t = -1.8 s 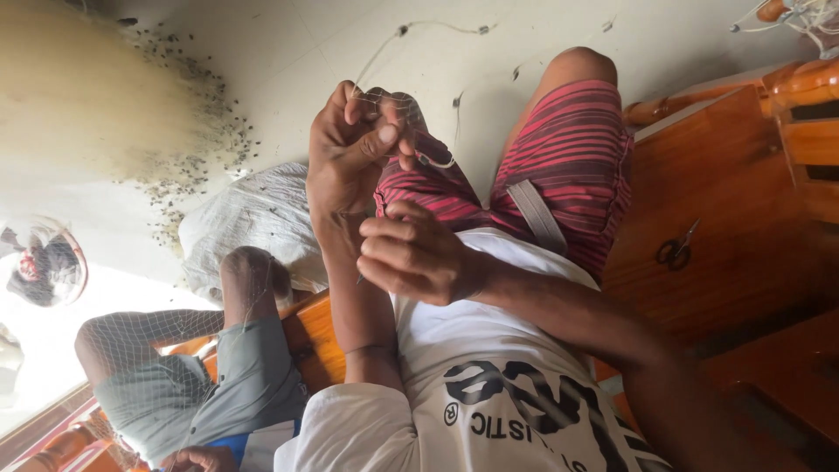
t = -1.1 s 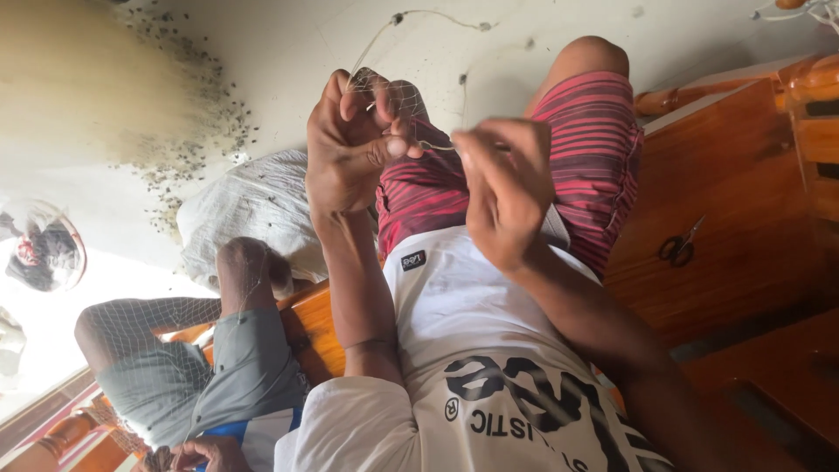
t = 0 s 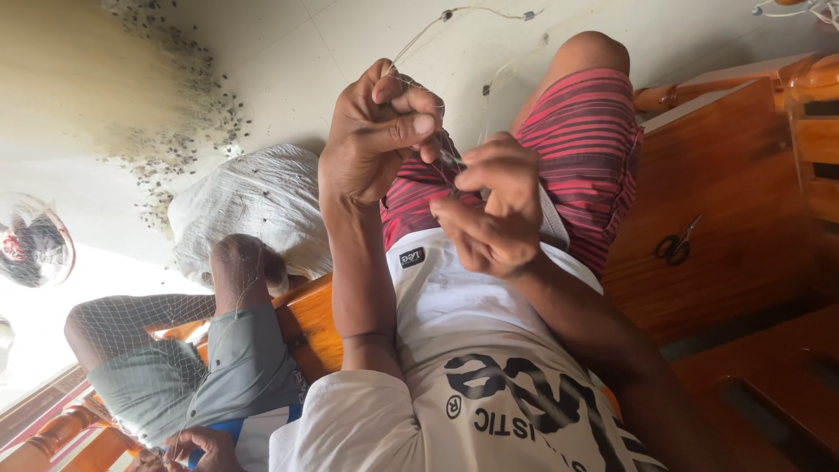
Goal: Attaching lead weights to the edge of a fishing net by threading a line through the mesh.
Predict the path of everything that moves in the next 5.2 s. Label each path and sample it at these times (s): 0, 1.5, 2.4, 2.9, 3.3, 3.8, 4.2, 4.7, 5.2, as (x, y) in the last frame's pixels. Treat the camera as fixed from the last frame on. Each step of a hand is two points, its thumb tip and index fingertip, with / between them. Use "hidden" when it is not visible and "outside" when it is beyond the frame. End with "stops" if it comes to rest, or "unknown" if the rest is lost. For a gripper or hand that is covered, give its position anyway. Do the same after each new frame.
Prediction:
pale fishing net with weighted edge line: (417, 97) (402, 113) (414, 163) (420, 162) (419, 161) (416, 161) (409, 163) (364, 143) (387, 143)
small dark netting needle: (454, 184) hidden hidden hidden hidden hidden hidden hidden (455, 148)
left hand: (435, 129)/(383, 106) (393, 166)/(355, 133) (381, 187)/(397, 141) (397, 181)/(413, 137) (398, 173)/(403, 172) (403, 166)/(400, 176) (391, 175)/(388, 179) (353, 165)/(349, 167) (359, 167)/(357, 168)
right hand: (449, 214)/(432, 205) (446, 178)/(441, 172) (437, 197)/(434, 189) (455, 195)/(452, 191) (472, 194)/(469, 191) (452, 211)/(450, 214) (442, 218)/(441, 216) (453, 203)/(448, 200) (434, 174)/(435, 170)

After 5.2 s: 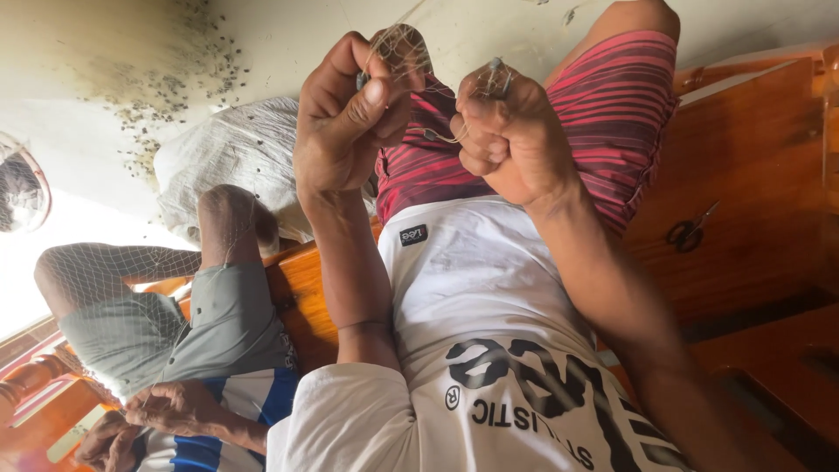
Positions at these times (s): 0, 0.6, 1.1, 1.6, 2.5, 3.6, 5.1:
pale fishing net with weighted edge line: (417, 63) (437, 72) (440, 57) (432, 39) (433, 57) (450, 67) (459, 71)
small dark netting needle: (493, 79) (499, 114) (501, 114) (566, 133) (465, 94) (526, 138) (513, 131)
left hand: (384, 85)/(379, 91) (381, 78)/(390, 84) (456, 99)/(373, 75) (444, 84)/(372, 66) (443, 102)/(381, 67) (440, 109)/(392, 70) (444, 123)/(407, 76)
right hand: (466, 108)/(466, 105) (465, 129)/(466, 130) (461, 121)/(467, 121) (564, 141)/(560, 87) (494, 96)/(479, 86) (557, 131)/(532, 113) (509, 110)/(497, 123)

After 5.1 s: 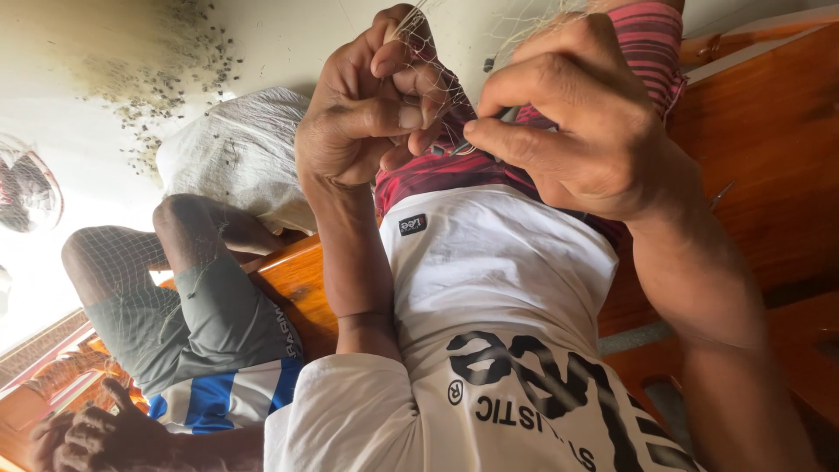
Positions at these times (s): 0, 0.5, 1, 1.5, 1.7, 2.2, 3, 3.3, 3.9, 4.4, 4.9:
pale fishing net with weighted edge line: (433, 66) (424, 74) (425, 75) (392, 49) (396, 58) (388, 25) (409, 45) (432, 48) (443, 51) (448, 48) (435, 39)
small dark netting needle: (485, 134) (488, 149) (505, 136) (447, 115) (480, 108) (453, 156) (530, 78) (494, 77) (515, 70) (513, 75) (501, 78)
left hand: (421, 121)/(378, 73) (418, 112)/(376, 69) (420, 124)/(367, 72) (378, 109)/(318, 67) (377, 108)/(329, 75) (414, 82)/(351, 60) (426, 110)/(350, 73) (438, 96)/(369, 66) (452, 92)/(385, 67) (459, 98)/(398, 67) (447, 71)/(368, 56)
right hand: (479, 113)/(470, 125) (497, 138)/(485, 148) (533, 143)/(518, 130) (472, 124)/(461, 113) (472, 120)/(471, 109) (463, 241)/(457, 207) (477, 91)/(482, 76) (472, 109)/(461, 81) (473, 95)/(483, 91) (464, 99)/(480, 99) (454, 96)/(468, 90)

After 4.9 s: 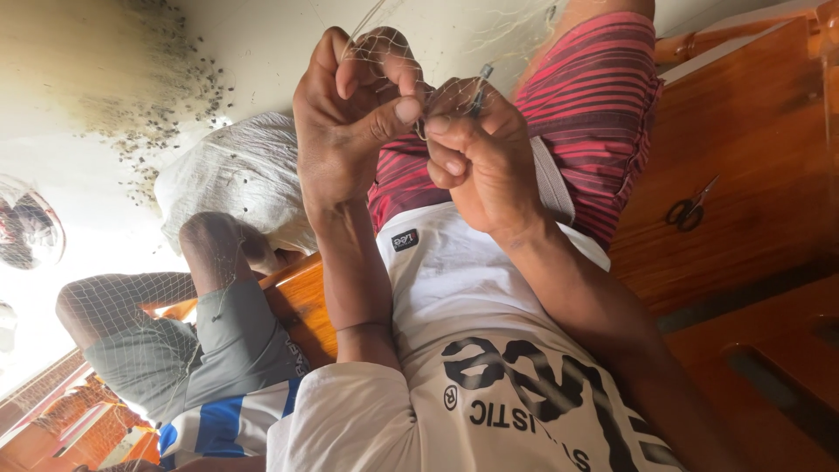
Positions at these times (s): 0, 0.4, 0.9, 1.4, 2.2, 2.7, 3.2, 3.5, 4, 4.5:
pale fishing net with weighted edge line: (409, 72) (394, 77) (407, 82) (405, 90) (393, 104) (389, 105) (392, 113) (396, 112) (403, 119) (398, 127)
small dark netting needle: (476, 102) (469, 107) (487, 129) (484, 174) (478, 142) (455, 158) (471, 141) (467, 145) (455, 189) hidden
left hand: (422, 102)/(346, 93) (399, 110)/(330, 102) (411, 122)/(348, 112) (408, 134)/(334, 118) (396, 152)/(319, 134) (363, 155)/(317, 127) (365, 159)/(323, 137) (363, 162)/(327, 128) (362, 156)/(335, 146) (364, 152)/(339, 144)
right hand: (432, 122)/(445, 115) (426, 128)/(432, 114) (450, 154)/(455, 117) (427, 162)/(436, 138) (424, 145)/(428, 152) (410, 164)/(409, 165) (426, 148)/(427, 155) (420, 149)/(435, 166) (416, 186)/(419, 202) (401, 209)/(402, 206)

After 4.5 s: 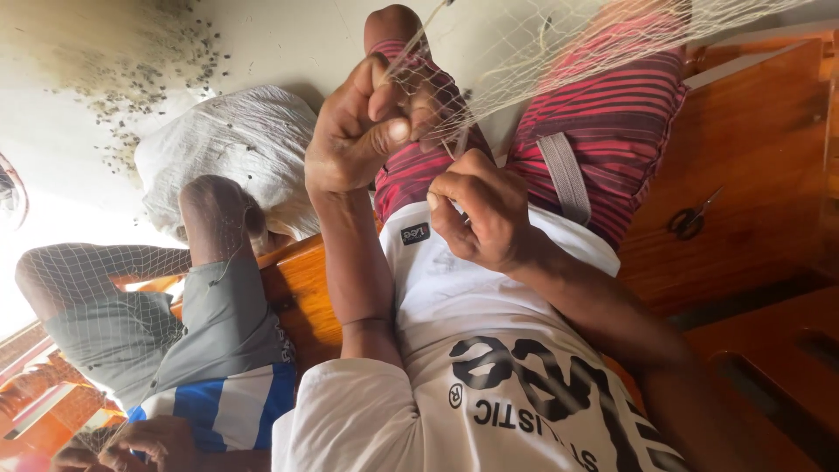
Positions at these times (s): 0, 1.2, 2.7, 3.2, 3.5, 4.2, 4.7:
pale fishing net with weighted edge line: (446, 102) (454, 106) (324, 66) (323, 46) (363, 30) (439, 51) (410, 104)
small dark netting needle: hidden (493, 249) (455, 122) (441, 139) (467, 132) (545, 155) (531, 198)
left hand: (408, 125)/(378, 115) (439, 130)/(389, 108) (330, 74)/(270, 61) (343, 67)/(288, 46) (378, 77)/(327, 45) (444, 112)/(395, 74) (400, 160)/(333, 120)
right hand: (435, 192)/(435, 188) (467, 202)/(455, 197) (395, 129)/(393, 127) (386, 135)/(386, 136) (412, 127)/(412, 127) (490, 143)/(487, 145) (473, 185)/(470, 184)

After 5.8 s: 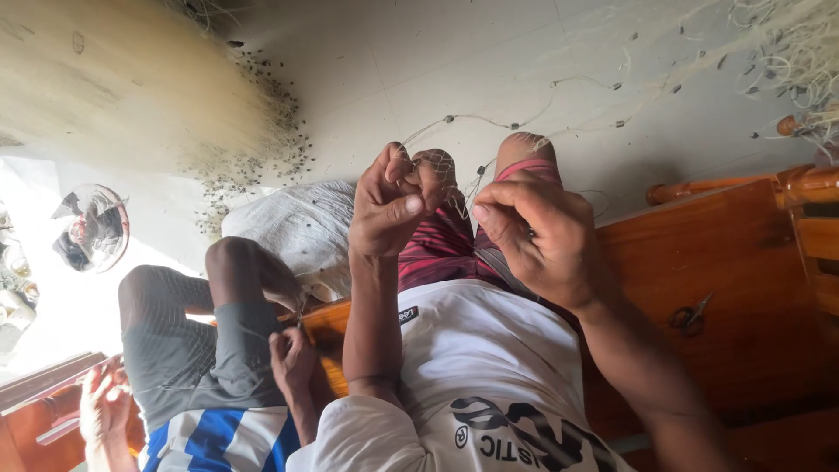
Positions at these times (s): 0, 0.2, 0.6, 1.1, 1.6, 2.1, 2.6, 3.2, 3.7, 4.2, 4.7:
pale fishing net with weighted edge line: (443, 181) (439, 177) (422, 139) (553, 132) (436, 154) (438, 160) (429, 159) (427, 154) (434, 155) (438, 153) (440, 151)
small dark netting needle: hidden hidden hidden (382, 202) (418, 214) (454, 225) (490, 236) (466, 189) (491, 149) (491, 165) (470, 176)
left hand: (424, 204)/(393, 178) (413, 197)/(388, 173) (439, 215)/(406, 176) (432, 191)/(399, 174) (417, 163)/(407, 179) (417, 161)/(391, 170) (420, 180)/(384, 169) (451, 195)/(399, 166) (438, 178)/(398, 165) (443, 178)/(403, 163) (452, 178)/(410, 161)
right hand: (477, 204)/(474, 203) (470, 193)/(462, 193) (434, 170)/(444, 180) (420, 167)/(402, 174) (490, 237)/(483, 236) (498, 230)/(493, 230) (485, 216)/(478, 216) (449, 151)/(455, 166) (513, 165)/(493, 137) (499, 161)/(473, 164) (491, 171)/(481, 176)

